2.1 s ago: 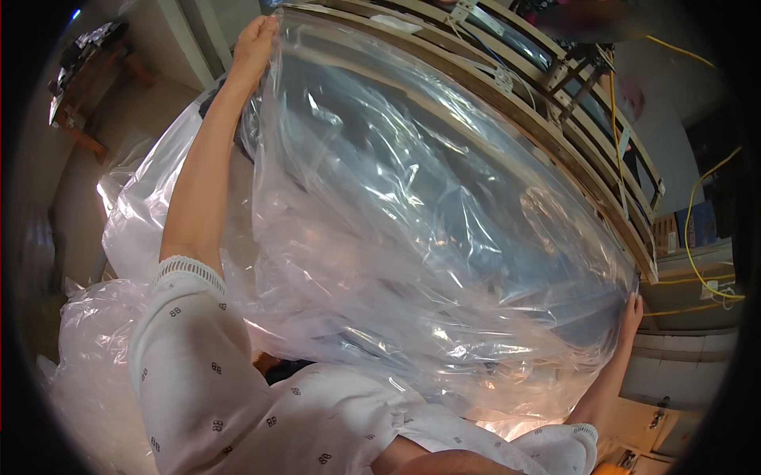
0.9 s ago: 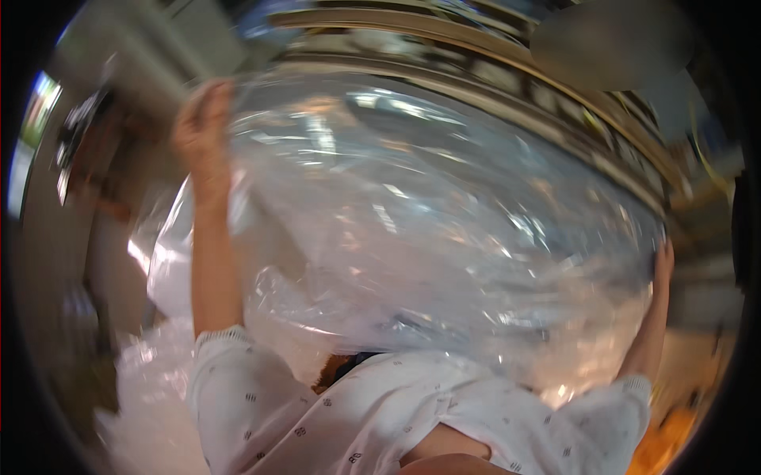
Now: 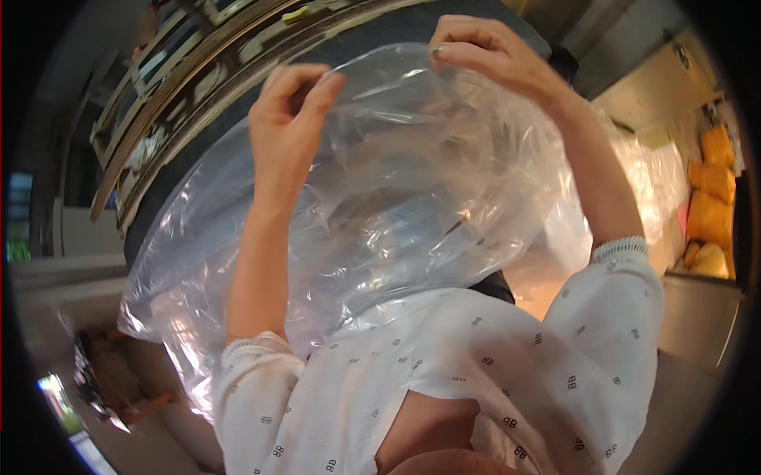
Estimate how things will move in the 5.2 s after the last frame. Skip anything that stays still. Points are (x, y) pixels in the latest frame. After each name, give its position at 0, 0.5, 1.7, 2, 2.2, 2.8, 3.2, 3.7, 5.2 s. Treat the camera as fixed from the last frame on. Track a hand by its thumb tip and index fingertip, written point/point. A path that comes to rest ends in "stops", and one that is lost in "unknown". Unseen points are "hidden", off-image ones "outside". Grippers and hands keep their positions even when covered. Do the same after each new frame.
large clear plastic bag: (357, 196) (359, 207) (402, 172) (348, 196) (318, 222) (299, 226) (349, 204) (403, 212) (381, 192)
left hand: (339, 88)/(333, 84) (109, 316)/(107, 317) (129, 270)/(128, 276) (130, 249)/(128, 254) (127, 248)/(126, 254) (125, 242)/(125, 246) (138, 218)/(135, 217) (144, 204)/(142, 205) (130, 263)/(129, 268)
right hand: (442, 57)/(439, 63) (481, 126)/(485, 118) (506, 30)/(508, 21) (508, 15)/outside outside (397, 193)/(381, 190) (397, 213)/(401, 169) unknown

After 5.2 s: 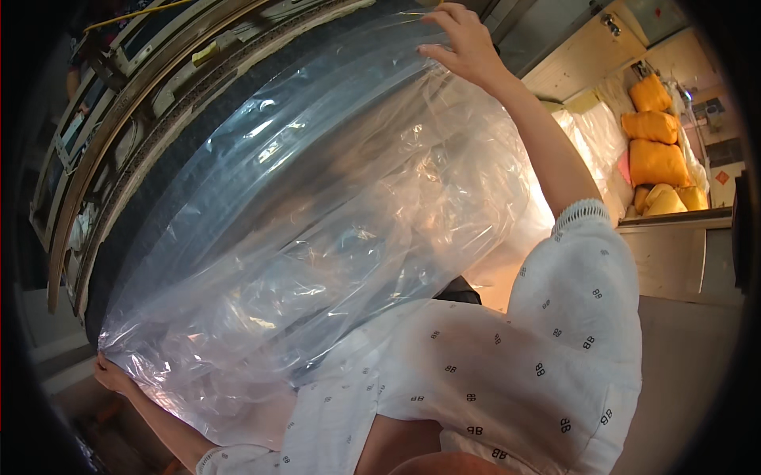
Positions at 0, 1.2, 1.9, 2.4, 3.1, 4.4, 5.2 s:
large clear plastic bag: (321, 232) (269, 248) (264, 216) (267, 210) (275, 250) (319, 275) (315, 194)
left hand: (98, 352)/(98, 356) (88, 339)/(90, 338) (76, 302)/(78, 305) (72, 318)/(73, 313) (92, 414)/(87, 415) (100, 397)/(98, 399) (101, 355)/(103, 357)
right hand: (430, 39)/(437, 25) outside outside outside (354, 57)/(364, 72) (507, 171)/(506, 171) (426, 31)/(421, 17)

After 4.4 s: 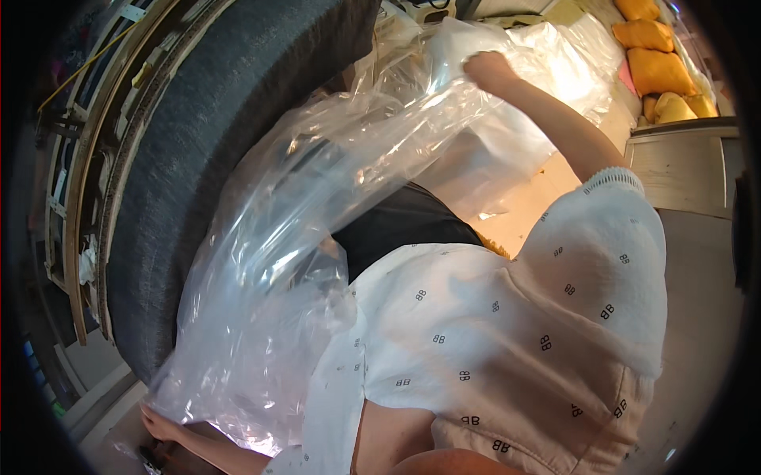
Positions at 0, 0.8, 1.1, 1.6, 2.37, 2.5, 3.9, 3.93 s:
large clear plastic bag: (291, 232) (277, 157) (266, 197) (284, 250) (256, 239) (258, 232) (243, 222) (245, 221)
left hand: (142, 406)/(143, 409) (140, 369)/(143, 371) (131, 344)/(135, 346) (114, 334)/(117, 338) (116, 324)/(117, 324) (118, 326)/(119, 326) (128, 340)/(129, 340) (127, 336)/(127, 336)
right hand: (480, 83)/(479, 83) outside outside (329, 140)/(344, 154) (498, 21)/(486, 9) (467, 120)/(467, 118) (338, 11)/(335, 7) (343, 24)/(342, 23)

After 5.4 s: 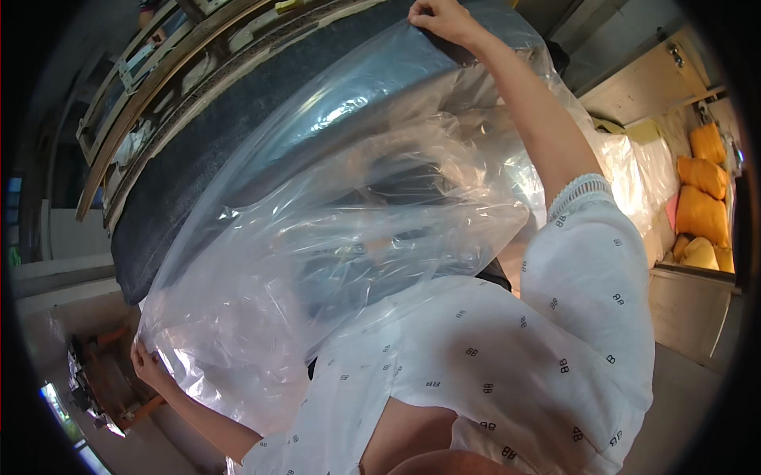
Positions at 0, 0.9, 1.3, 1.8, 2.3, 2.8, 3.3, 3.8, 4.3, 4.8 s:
large clear plastic bag: (333, 220) (310, 170) (310, 172) (314, 156) (293, 212) (329, 235) (382, 189) (393, 159) (346, 215) (373, 236)
left hand: (139, 344)/(138, 339) (118, 198)/(117, 197) (110, 228)/(114, 227) (127, 211)/(131, 212) (95, 369)/(94, 365) (117, 314)/(107, 302) (369, 52)/(379, 37) (370, 50)/(371, 44) (146, 172)/(146, 162) (98, 279)/(96, 281)
right hand: (416, 21)/(418, 16) outside outside outside (361, 48)/(368, 41) (360, 87)/(358, 70) (392, 89)/(385, 61) (443, 43)/(415, 29) (425, 141)/(423, 130) (542, 214)/(546, 210)

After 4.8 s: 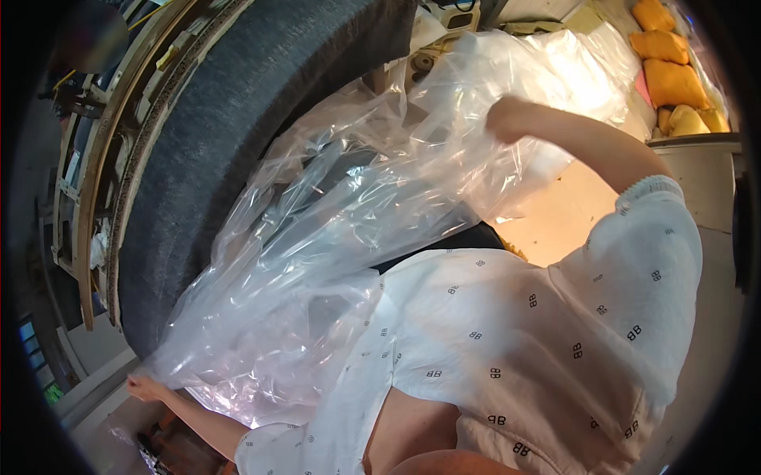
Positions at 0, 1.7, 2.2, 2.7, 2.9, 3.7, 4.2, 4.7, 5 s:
large clear plastic bag: (333, 232) (286, 266) (235, 265) (252, 246) (237, 295) (286, 207) (289, 209) (238, 261) (255, 234)
left hand: (130, 381)/(130, 384) (123, 351)/(124, 354) (129, 357)/(129, 357) (125, 345)/(126, 346) (122, 339)/(121, 340) (145, 377)/(146, 378) (154, 402)/(152, 396) (142, 412)/(140, 406) (120, 331)/(121, 330)
right hand: (499, 134)/(502, 129) (372, 281)/(359, 273) outside outside unknown

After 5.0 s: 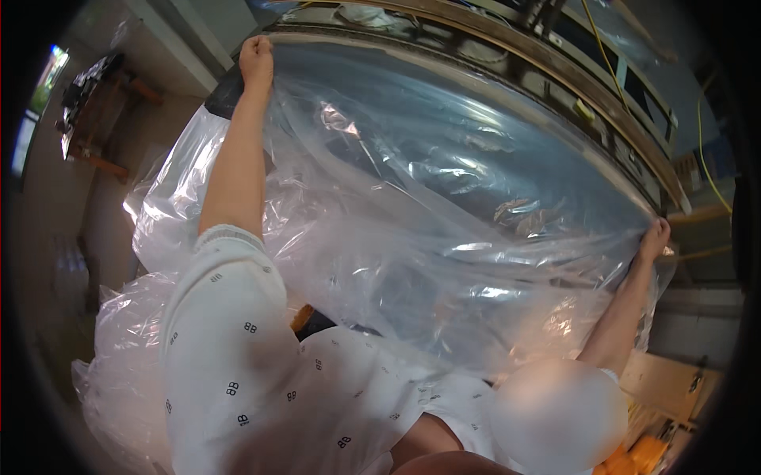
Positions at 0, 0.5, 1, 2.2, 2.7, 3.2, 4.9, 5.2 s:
large clear plastic bag: (434, 220) (447, 200) (448, 189) (379, 174) (368, 186) (429, 220) (544, 251) (520, 260)
left hand: (279, 35)/(278, 36) (302, 22)/(300, 22) (291, 24)/(283, 27) (224, 32)/(235, 33) (211, 54)/(217, 44) (189, 121)/(179, 116) (457, 94)/(453, 91) (377, 126)/(376, 121)
right hand: (668, 229)/(669, 227) (661, 208)/(661, 210) (666, 213)/(667, 221) (644, 251)/(650, 247) (643, 266)/(648, 261) (586, 294)/(594, 277) (674, 239)/(672, 237) (638, 216)/(640, 216)

